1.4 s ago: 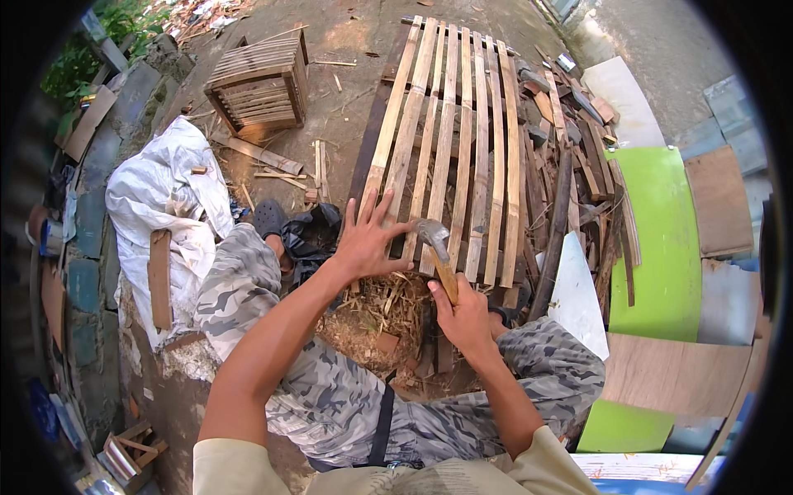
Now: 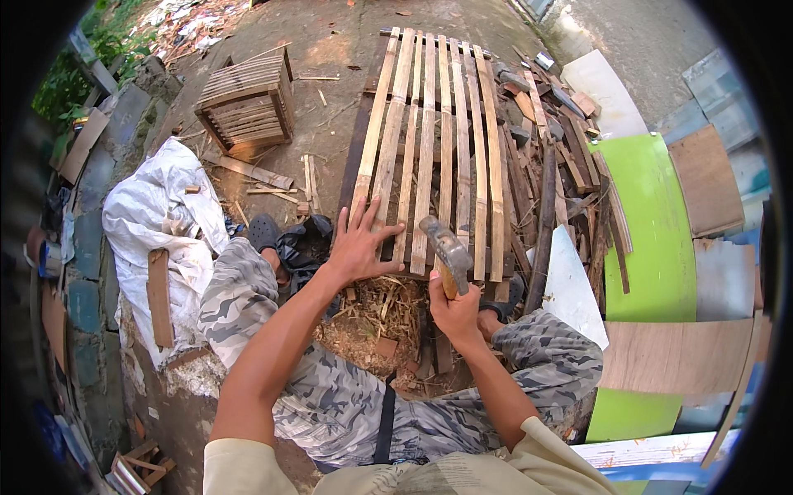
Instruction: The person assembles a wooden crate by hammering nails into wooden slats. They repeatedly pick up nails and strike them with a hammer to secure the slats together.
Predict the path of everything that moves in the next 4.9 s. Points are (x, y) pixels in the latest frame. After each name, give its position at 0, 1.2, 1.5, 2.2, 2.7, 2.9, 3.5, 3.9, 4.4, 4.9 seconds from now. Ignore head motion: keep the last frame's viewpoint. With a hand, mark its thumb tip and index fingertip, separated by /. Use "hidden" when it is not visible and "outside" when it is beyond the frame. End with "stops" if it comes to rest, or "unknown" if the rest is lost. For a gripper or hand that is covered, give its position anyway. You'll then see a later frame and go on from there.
claw hammer with wooden handle: (446, 261) (441, 265) (424, 262) (421, 261) (433, 250) (420, 262) (422, 259) (453, 270) (442, 267) (438, 270)
left hand: (401, 269)/(400, 225) (398, 269)/(397, 225) (399, 272)/(398, 227) (402, 271)/(400, 223) (398, 270)/(397, 222) (400, 269)/(400, 220) (399, 270)/(393, 215) (394, 266)/(398, 234) (401, 282)/(394, 249) (372, 271)/(357, 236)
right hand: (430, 281)/(433, 280) (429, 281)/(430, 281) (424, 290)/(429, 294) (426, 281)/(429, 283) (427, 276)/(433, 283) (421, 281)/(430, 284) (417, 283)/(429, 284) (446, 297)/(455, 304) (437, 299)/(443, 303) (432, 298)/(441, 306)

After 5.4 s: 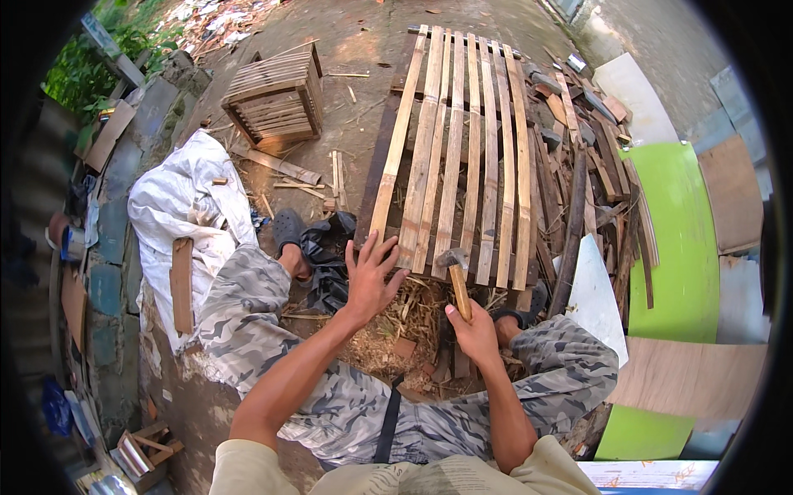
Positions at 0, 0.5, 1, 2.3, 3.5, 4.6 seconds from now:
claw hammer with wooden handle: (456, 278) (460, 278) (461, 276) (416, 225) (399, 232) (401, 240)
left hand: (404, 272)/(394, 252) (412, 276)/(420, 249) (405, 274)/(418, 252) (373, 238)/(373, 220) (344, 243)/(342, 238) (353, 243)/(352, 241)
right hand: (448, 306)/(456, 316) (452, 306)/(460, 315) (453, 304)/(462, 315) (409, 251)/(425, 233) (402, 254)/(409, 241) (404, 257)/(413, 249)

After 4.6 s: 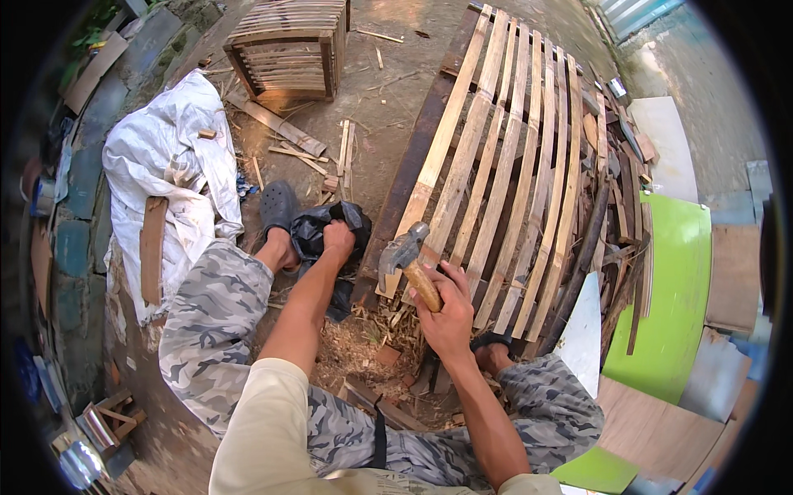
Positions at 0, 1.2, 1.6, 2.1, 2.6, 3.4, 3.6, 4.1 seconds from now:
claw hammer with wooden handle: (414, 269) (449, 247) (469, 259) (464, 269) (470, 273) (448, 301) (459, 306) (453, 294)
small metal nail: hidden (333, 205) (421, 248) (418, 257) (421, 262) stops
left hand: (345, 235)/(344, 232) (328, 197)/(330, 200) (416, 251)/(410, 239) (413, 260)/(413, 252) (414, 264)/(416, 257) stops
right hand: (414, 291)/(426, 282) (426, 276)/(434, 262) (441, 289)/(454, 275) (440, 296)/(452, 285) (452, 301)/(459, 300) (440, 330)/(451, 326) (440, 334)/(449, 331) (439, 325)/(450, 326)

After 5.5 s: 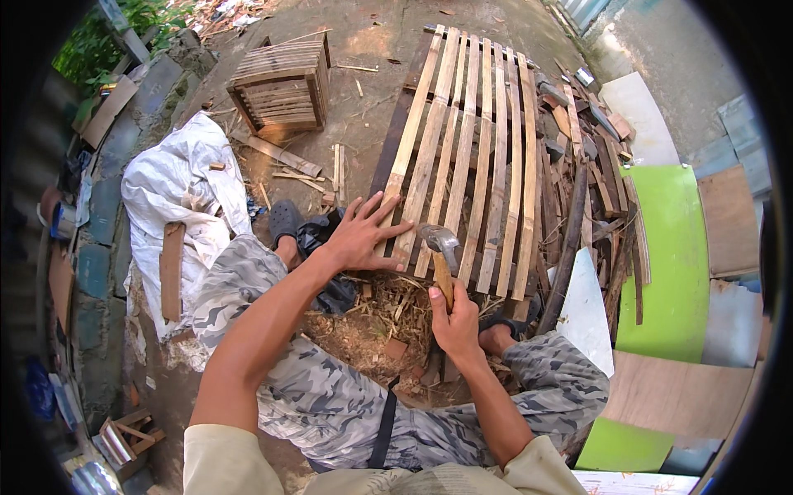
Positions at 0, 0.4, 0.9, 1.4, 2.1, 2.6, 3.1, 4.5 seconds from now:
claw hammer with wooden handle: (441, 262) (440, 262) (459, 290) (424, 272) (455, 291) (425, 264) (433, 255) (407, 218)
right hand: (432, 287)/(439, 287) (428, 289)/(436, 288) (428, 300)/(438, 296) (419, 295)/(428, 298) (427, 305)/(432, 300) (418, 292)/(428, 303) (423, 284)/(431, 296) (393, 248)/(416, 244)

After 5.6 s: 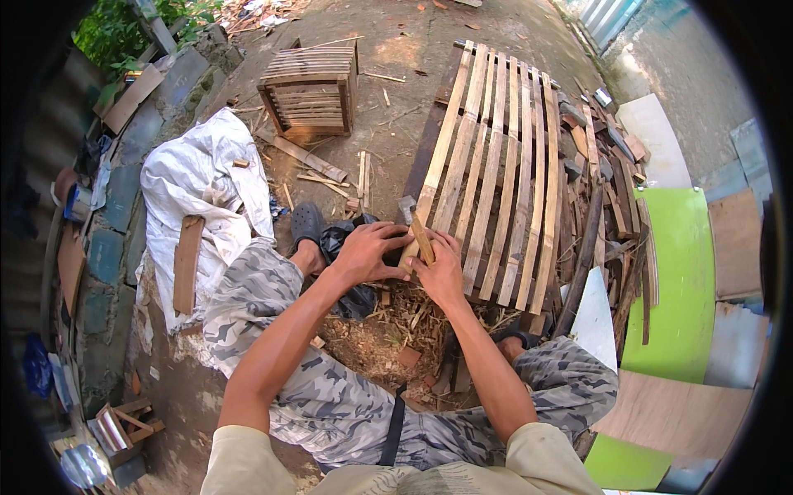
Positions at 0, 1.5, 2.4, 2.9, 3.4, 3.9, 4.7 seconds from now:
small metal nail: hidden hidden hidden (351, 216) (376, 219) (406, 237) (407, 235)
left hand: (405, 278)/(411, 237) (364, 251)/(363, 245) (362, 239)/(359, 241) (350, 215)/(344, 218) (372, 223)/(368, 220) (409, 239)/(405, 231) (405, 237)/(405, 230)
right hand: (409, 261)/(420, 242) (411, 270)/(423, 257) (407, 274)/(423, 262) (405, 267)/(417, 250) (408, 266)/(419, 253) (409, 268)/(421, 255) (416, 265)/(425, 257)

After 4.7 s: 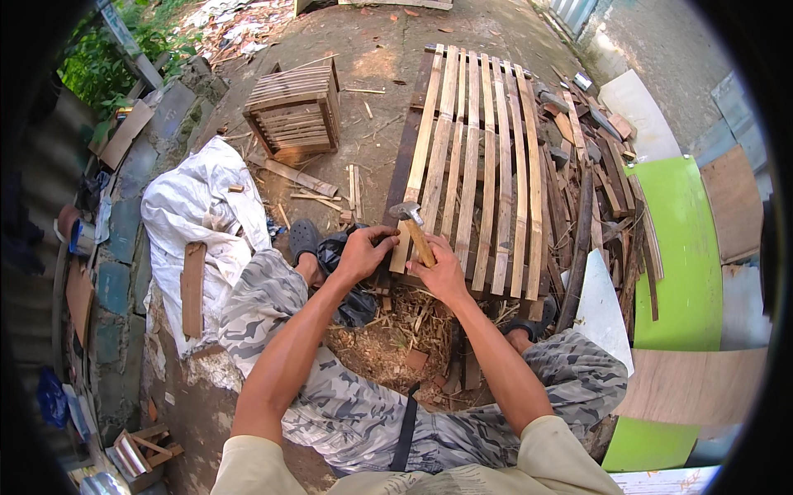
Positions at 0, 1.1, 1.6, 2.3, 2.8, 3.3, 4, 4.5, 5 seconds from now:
claw hammer with wooden handle: (415, 233) (423, 234) (425, 232) (442, 243) (440, 242) (444, 243) (437, 239) (437, 242) (439, 246)
black plastic bag: (338, 262) (338, 262) (338, 262) (350, 257) (351, 258) (352, 259) (346, 252) (355, 260) (356, 258)
small metal nail: (398, 238) (359, 234) (346, 277) hidden hidden hidden hidden hidden hidden
left hand: (395, 240)/(395, 233) (356, 237)/(362, 235) (346, 281)/(346, 279) (361, 286)/(361, 281) (362, 286)/(362, 286) (365, 286)/(365, 286) (370, 269)/(366, 265) (353, 262)/(350, 258) (357, 264)/(357, 261)
right hand: (409, 265)/(418, 257) (413, 265)/(423, 258) (416, 266)/(427, 262) (426, 272)/(440, 273) stops

